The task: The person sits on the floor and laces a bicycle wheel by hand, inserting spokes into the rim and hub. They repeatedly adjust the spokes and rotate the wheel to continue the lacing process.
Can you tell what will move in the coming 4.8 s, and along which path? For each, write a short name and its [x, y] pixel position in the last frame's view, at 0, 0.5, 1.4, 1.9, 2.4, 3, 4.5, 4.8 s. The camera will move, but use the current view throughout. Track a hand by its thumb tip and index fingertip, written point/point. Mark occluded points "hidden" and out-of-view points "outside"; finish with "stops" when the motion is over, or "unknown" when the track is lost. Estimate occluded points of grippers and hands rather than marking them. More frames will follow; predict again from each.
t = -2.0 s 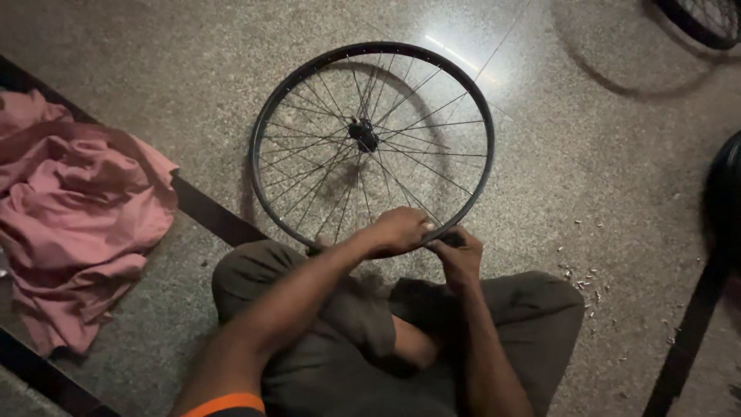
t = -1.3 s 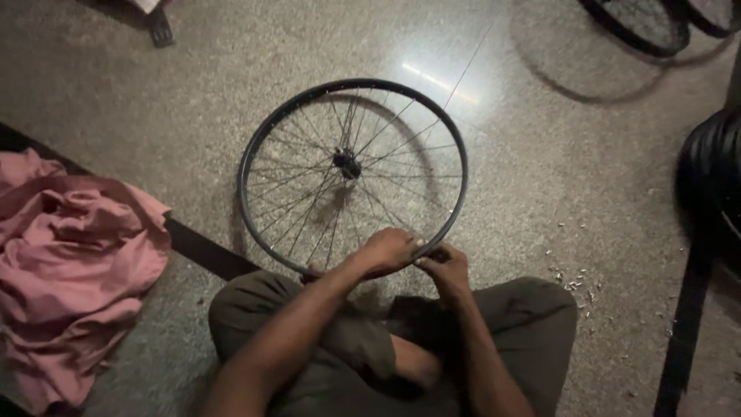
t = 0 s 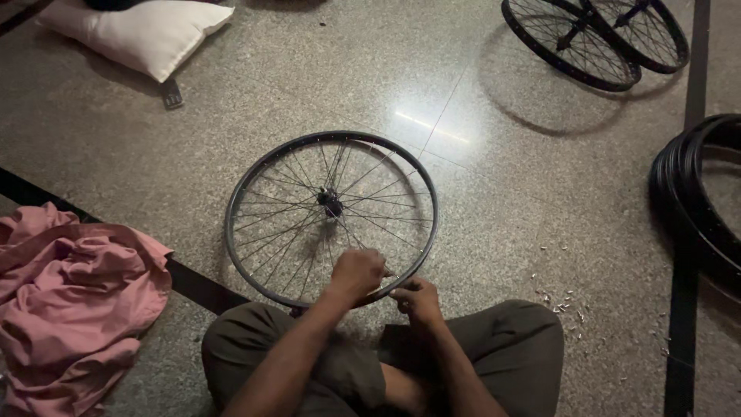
partly laced bicycle wheel: [331, 214] [328, 222] [362, 227] [364, 227] [366, 233] stops
left hand: [389, 274]/[374, 271] [390, 303]/[382, 291] [398, 317]/[392, 313] [399, 348]/[398, 336] [337, 229]/[338, 219] [259, 231]/[252, 232] [262, 240]/[263, 238] [262, 240]/[264, 240]
right hand: [394, 293]/[398, 292] [393, 310]/[391, 307] [396, 213]/[397, 215] [370, 264]/[382, 267] [379, 270]/[374, 255] [376, 276]/[369, 261] [381, 270]/[372, 261] [380, 269]/[371, 260]

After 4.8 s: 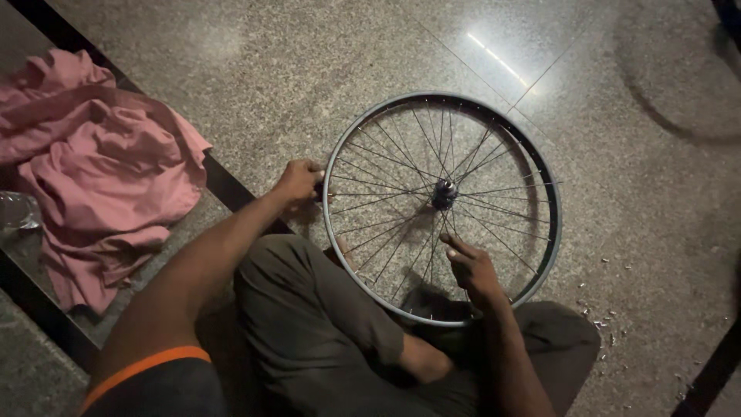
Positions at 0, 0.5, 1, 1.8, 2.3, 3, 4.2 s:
left hand: [322, 176]/[323, 176] [328, 188]/[324, 179] [329, 191]/[328, 179] [343, 152]/[340, 141] [339, 160]/[336, 152] [363, 127]/[358, 125] [328, 196]/[329, 176]
right hand: [451, 253]/[440, 237] [448, 254]/[438, 240] [449, 255]/[439, 241] [443, 258]/[434, 243] [444, 259]/[434, 244] [443, 260]/[432, 244] [455, 266]/[449, 250]

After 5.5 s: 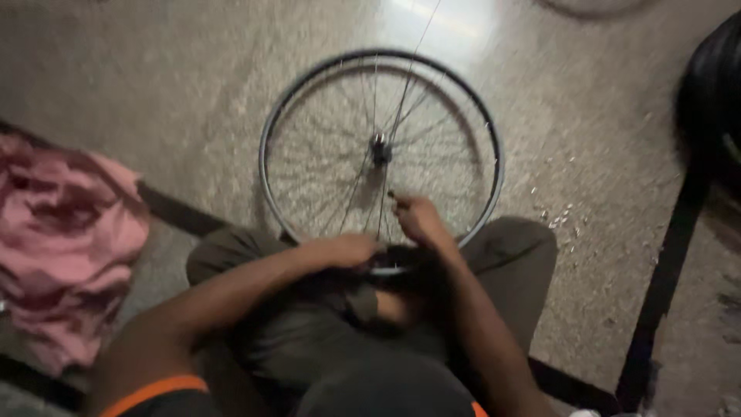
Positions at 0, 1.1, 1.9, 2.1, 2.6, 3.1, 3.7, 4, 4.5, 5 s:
partly laced bicycle wheel: [381, 158] [391, 170] [389, 169] [385, 167] [383, 158] [359, 117] stops
left hand: [368, 267]/[376, 259] [386, 268]/[385, 264] [411, 265]/[413, 256] [414, 255]/[414, 247] [420, 247]/[417, 241] [424, 195]/[418, 202] [416, 185]/[417, 191] [411, 193]/[419, 196] [422, 191]/[417, 203] [423, 196]/[419, 204]
right hand: [397, 210]/[395, 205] [398, 212]/[396, 197] [397, 208]/[392, 201] [396, 209]/[392, 210] [475, 178]/[472, 167] [468, 183]/[466, 176] [443, 206]/[442, 202] [436, 214]/[435, 208] [420, 214]/[425, 211] [428, 213]/[433, 211]

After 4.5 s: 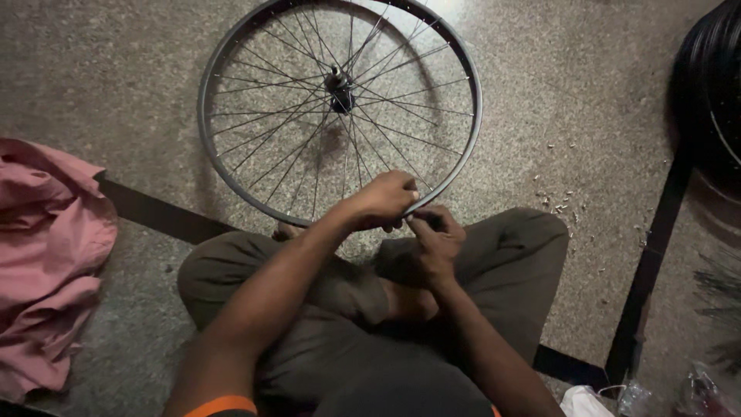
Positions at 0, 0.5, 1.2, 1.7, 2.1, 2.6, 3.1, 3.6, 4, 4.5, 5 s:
partly laced bicycle wheel: [340, 105] [342, 108] [342, 113] [344, 108] [336, 113] [341, 108] [343, 107] [341, 115] [342, 113] [346, 113] [387, 154]
left hand: [417, 193]/[411, 205] [418, 198]/[413, 206] [416, 203]/[415, 207] [414, 199]/[413, 210] [408, 206]/[400, 216] [405, 188]/[401, 192] [411, 201]/[402, 203] [412, 197]/[401, 197] [416, 202]/[401, 205] [416, 200]/[408, 202] [420, 263]/[412, 258]
right hand: [414, 217]/[419, 214] [421, 214]/[427, 212] [420, 216]/[425, 212] [422, 213]/[428, 210] [417, 218]/[420, 213] [414, 213]/[410, 210] [412, 212]/[407, 211] [411, 214]/[409, 212] [415, 215]/[410, 212] [416, 216]/[412, 217] [415, 150]/[422, 150]

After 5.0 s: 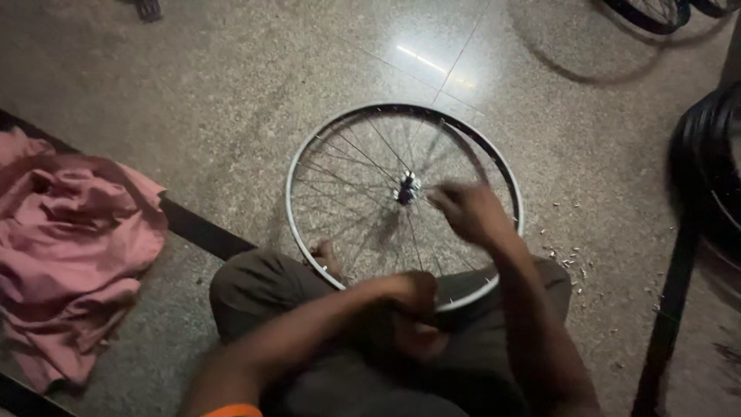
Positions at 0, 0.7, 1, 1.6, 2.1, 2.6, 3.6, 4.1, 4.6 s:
partly laced bicycle wheel: [405, 203] [409, 205] [407, 206] [407, 208] [410, 219] [401, 207] [379, 182] stops
left hand: [430, 307]/[422, 302] [433, 314]/[425, 311] [422, 314]/[419, 310] [424, 316]/[417, 312] [424, 320]/[430, 321] [408, 317]/[404, 312] [388, 213]/[380, 217] [385, 211]/[380, 205] [387, 205]/[389, 200]
right hand: [433, 197]/[438, 198] [391, 165]/[393, 168] [388, 164]/[393, 168] [391, 166]/[394, 169] [395, 176]/[396, 177] [402, 158]/[409, 159] [414, 208]/[424, 203] [401, 248]/[407, 255] [420, 243]/[410, 265]

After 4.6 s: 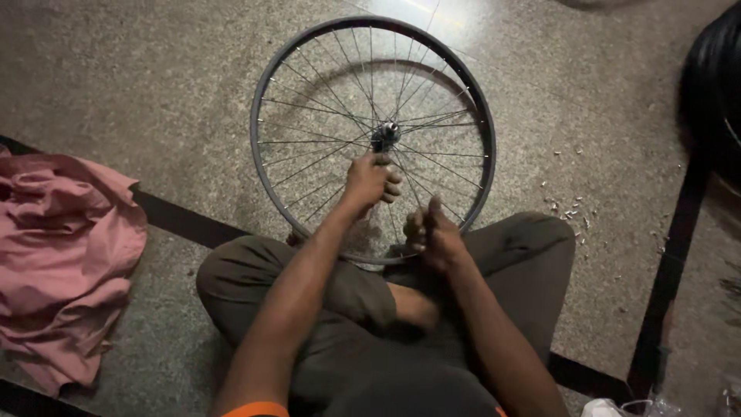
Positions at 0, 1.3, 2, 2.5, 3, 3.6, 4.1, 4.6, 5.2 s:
partly laced bicycle wheel: [375, 139] [356, 123] [354, 122] [354, 121] [352, 124] [358, 122] stops
left hand: [390, 167]/[391, 161] [415, 196]/[405, 197] [414, 197]/[409, 191] [413, 192]/[405, 186] [406, 183]/[397, 180] [424, 198]/[415, 200] [424, 192]/[419, 191] [428, 195]/[419, 195] [426, 201]/[423, 201]
right hand: [428, 204]/[419, 229] [471, 218]/[469, 213] [428, 223]/[431, 219] [423, 223]/[427, 221] [421, 212]/[432, 213] [429, 209]/[433, 207] stops

